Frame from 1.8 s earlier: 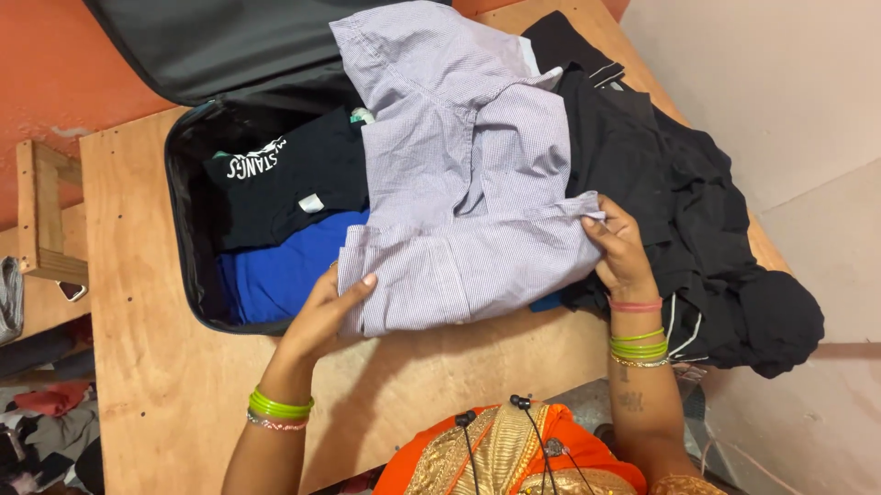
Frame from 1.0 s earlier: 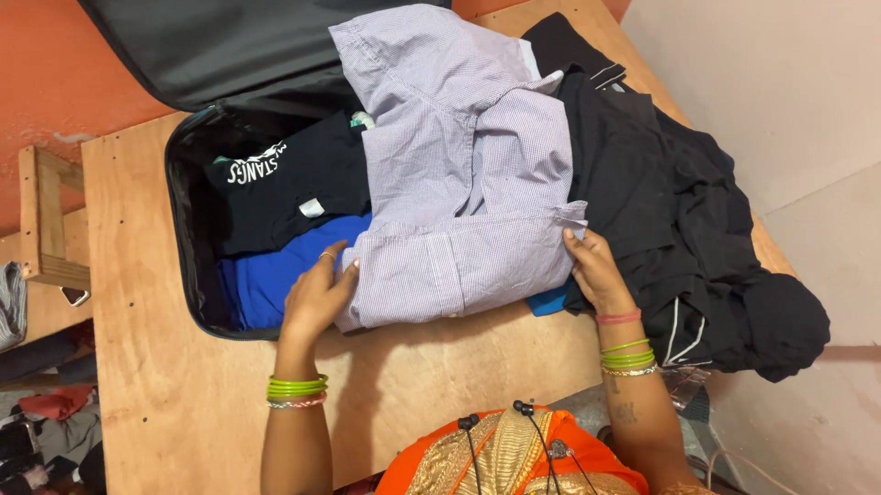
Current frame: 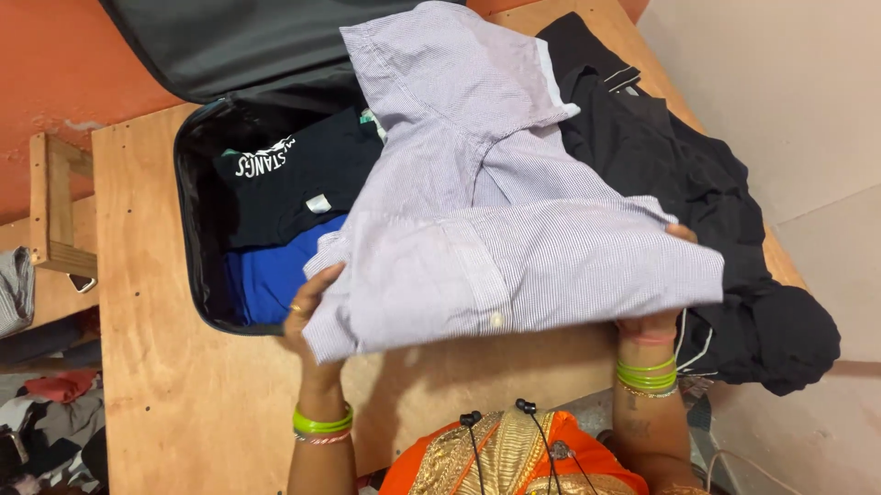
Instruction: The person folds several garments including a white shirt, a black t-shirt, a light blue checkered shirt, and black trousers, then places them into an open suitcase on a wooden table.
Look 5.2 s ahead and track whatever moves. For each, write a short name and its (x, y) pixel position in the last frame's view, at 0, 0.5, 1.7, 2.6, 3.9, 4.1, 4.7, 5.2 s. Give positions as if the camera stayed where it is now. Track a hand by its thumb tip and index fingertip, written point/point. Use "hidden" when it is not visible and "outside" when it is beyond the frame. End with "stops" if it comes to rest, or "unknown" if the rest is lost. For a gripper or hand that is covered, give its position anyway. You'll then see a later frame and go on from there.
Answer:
light purple checkered shirt: (482, 213) (496, 227) (486, 181) (472, 178) (462, 156) (472, 160) (484, 230) (476, 228)
left hand: (342, 296)/(337, 273) (347, 286)/(327, 295) (344, 254)/(331, 219) (418, 182)/(402, 149) (334, 50)/(333, 48) (340, 51)/(336, 40) (371, 305)/(375, 286) (353, 293)/(363, 270)
right hand: (655, 251)/(646, 233) (673, 225)/(674, 216) (606, 210)/(632, 160) (543, 112)/(548, 89) (572, 11)/outside (625, 42)/(617, 21) (576, 276)/(581, 244) (550, 258)/(568, 223)

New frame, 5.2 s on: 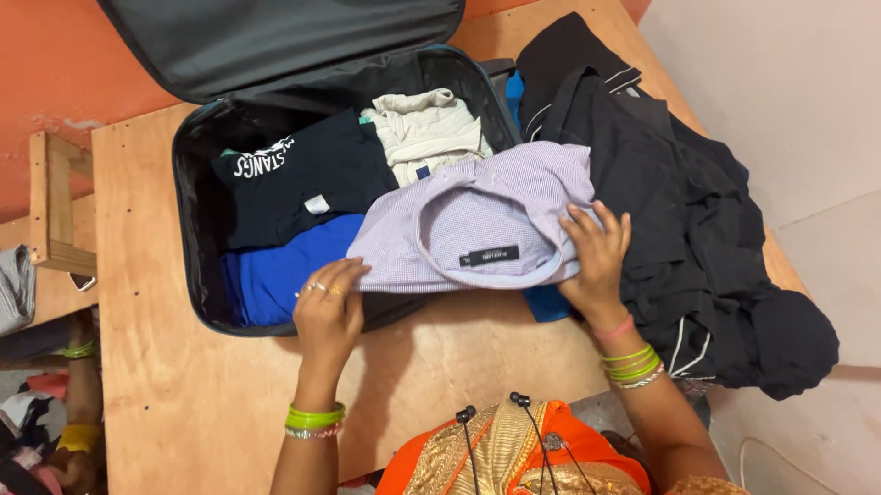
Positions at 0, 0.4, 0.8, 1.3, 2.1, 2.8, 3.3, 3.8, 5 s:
light purple checkered shirt: (475, 223) (455, 239) (486, 106) (493, 205) (507, 204) (499, 209) (499, 217) (501, 204) (483, 231)
left hand: (352, 287)/(362, 264) (254, 211)/(234, 204) (271, 146)/(265, 149) (409, 304)/(410, 285) (504, 267)/(514, 233) (429, 276)/(448, 241) (427, 287)/(451, 250) (406, 285)/(419, 253) (371, 210)/(350, 188)
right hand: (548, 253)/(566, 219) (642, 225)/(630, 206) (711, 137)/(692, 113) (614, 217)/(594, 193) (525, 219)/(525, 180) (596, 244)/(582, 194) (572, 253)/(586, 189) (596, 218)/(590, 184) (616, 182)/(597, 192)

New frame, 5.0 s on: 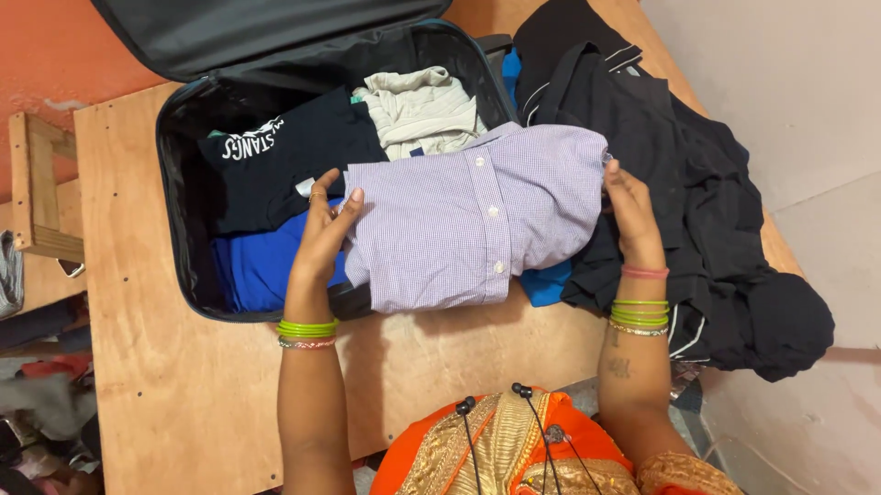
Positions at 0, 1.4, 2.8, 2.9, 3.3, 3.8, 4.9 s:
light purple checkered shirt: (475, 216) (483, 212) (354, 103) (315, 140) (306, 240) (313, 232) (303, 232)
black collared shirt: (626, 144) (626, 144) (626, 144) (626, 144) (626, 144) (626, 144) (631, 163)
left hand: (359, 195)/(338, 172) (378, 213)/(355, 162) (237, 184)/(177, 98) (212, 204)/(164, 124) (220, 279)/(191, 216) (295, 302)/(291, 205) (462, 200)/(480, 163)
right hand: (610, 165)/(591, 175) (599, 199)/(589, 169) (497, 134)/(502, 76) (448, 153)/(445, 101) (402, 220)/(391, 181) (403, 235)/(349, 195) (544, 126)/(570, 95)

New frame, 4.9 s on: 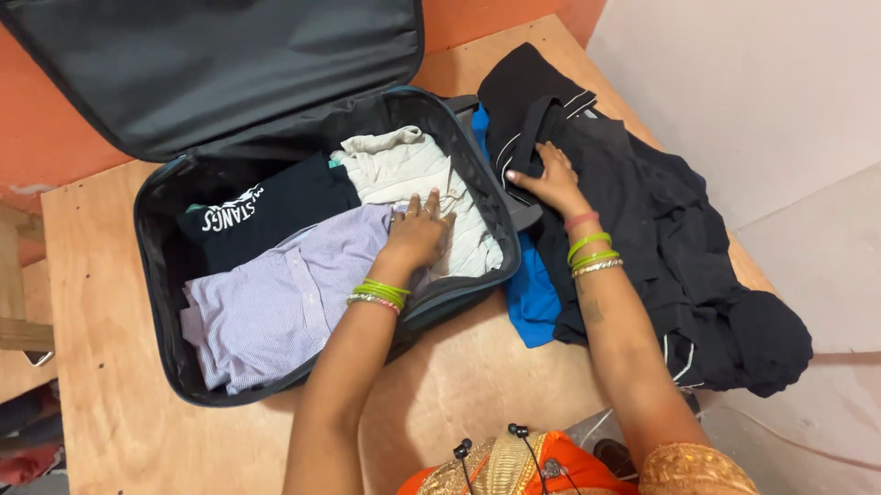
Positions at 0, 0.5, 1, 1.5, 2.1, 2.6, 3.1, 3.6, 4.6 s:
black collared shirt: (599, 206) (582, 198) (465, 223) (447, 238) (508, 226) (490, 233) (399, 332) (388, 256) (413, 240)
left hand: (441, 250)/(456, 212) (447, 224)/(452, 200) (405, 164)/(433, 155) (374, 171)/(404, 155) (441, 195)/(472, 202) (380, 242)/(386, 216) (62, 431)/(60, 430) (76, 408)/(69, 408) (168, 92)/(144, 60)
right hand: (514, 172)/(535, 141) (613, 102)/(602, 89) (508, 95)/(476, 57) (448, 197)/(476, 125) (553, 140)/(542, 120) (629, 125)/(629, 136) (784, 130)/(776, 111) (687, 18)/(680, 4) unknown

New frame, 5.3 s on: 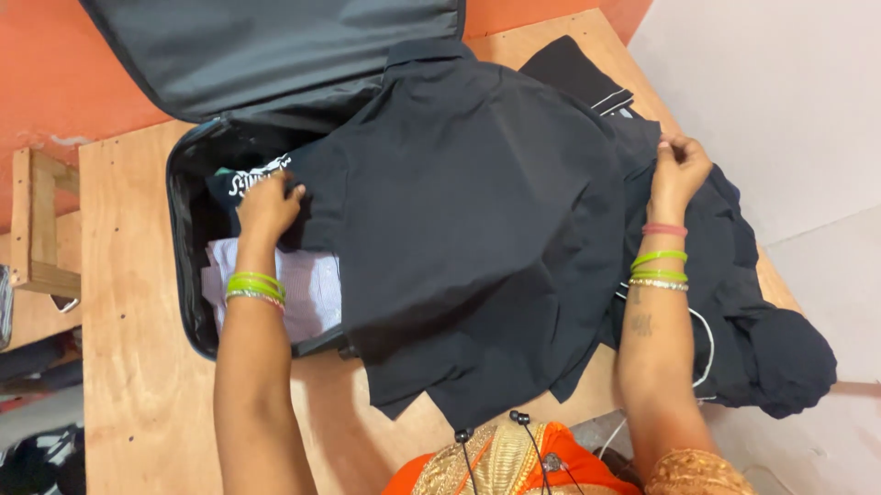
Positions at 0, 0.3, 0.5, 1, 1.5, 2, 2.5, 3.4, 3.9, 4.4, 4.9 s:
black collared shirt: (468, 227) (472, 230) (475, 230) (472, 217) (474, 224) (456, 232) (452, 236) (456, 229) (451, 217) (461, 218) (468, 259)
left hand: (302, 190)/(290, 178) (303, 195)/(287, 183) (301, 192)/(281, 181) (258, 160)/(250, 161) (271, 186)/(260, 176) (419, 368)/(415, 354) (419, 396)/(420, 376) (384, 319)/(386, 313) (391, 360)/(376, 317) (355, 345)/(364, 312) (388, 465)/(384, 454)
right hand: (662, 140)/(662, 137) (604, 150)/(630, 142) (607, 155)/(626, 141) (682, 91)/(701, 89) (701, 72)/(732, 47) (592, 261)/(595, 257) (534, 328)/(537, 317) (488, 382)/(489, 356) (521, 370)/(522, 340) (639, 280)/(634, 281) (637, 363)/(624, 355)

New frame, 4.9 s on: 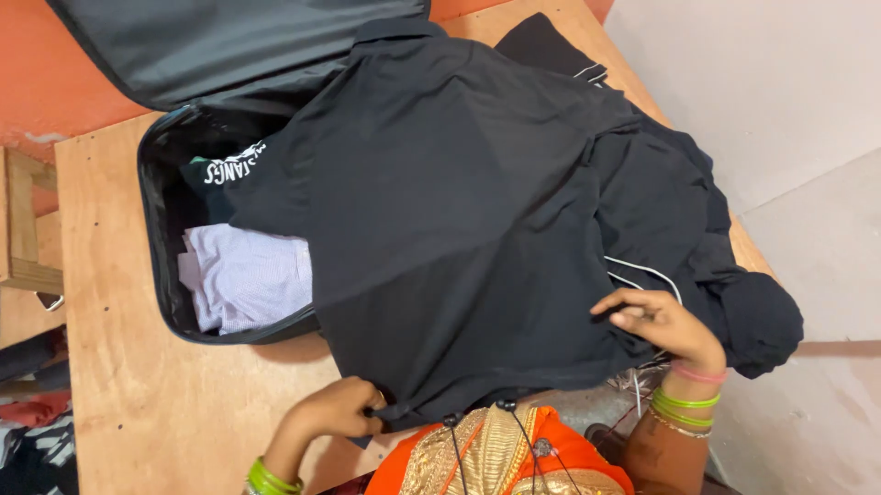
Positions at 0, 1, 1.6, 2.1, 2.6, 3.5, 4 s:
black collared shirt: (447, 227) (440, 212) (440, 204) (453, 217) (438, 220) (421, 223) (408, 233)
left hand: (376, 429)/(372, 420) (622, 143)/(624, 125) (577, 43)/(573, 52) (482, 17)/(478, 10) (400, 51)/(378, 22) (298, 114)/(293, 105) (229, 196)/(217, 198)
right hand: (614, 319)/(602, 314) (594, 312)/(602, 307) (605, 311)/(617, 306) (636, 304)/(639, 294) (621, 327)/(624, 309) (508, 296)/(506, 281) (487, 156)/(480, 156)

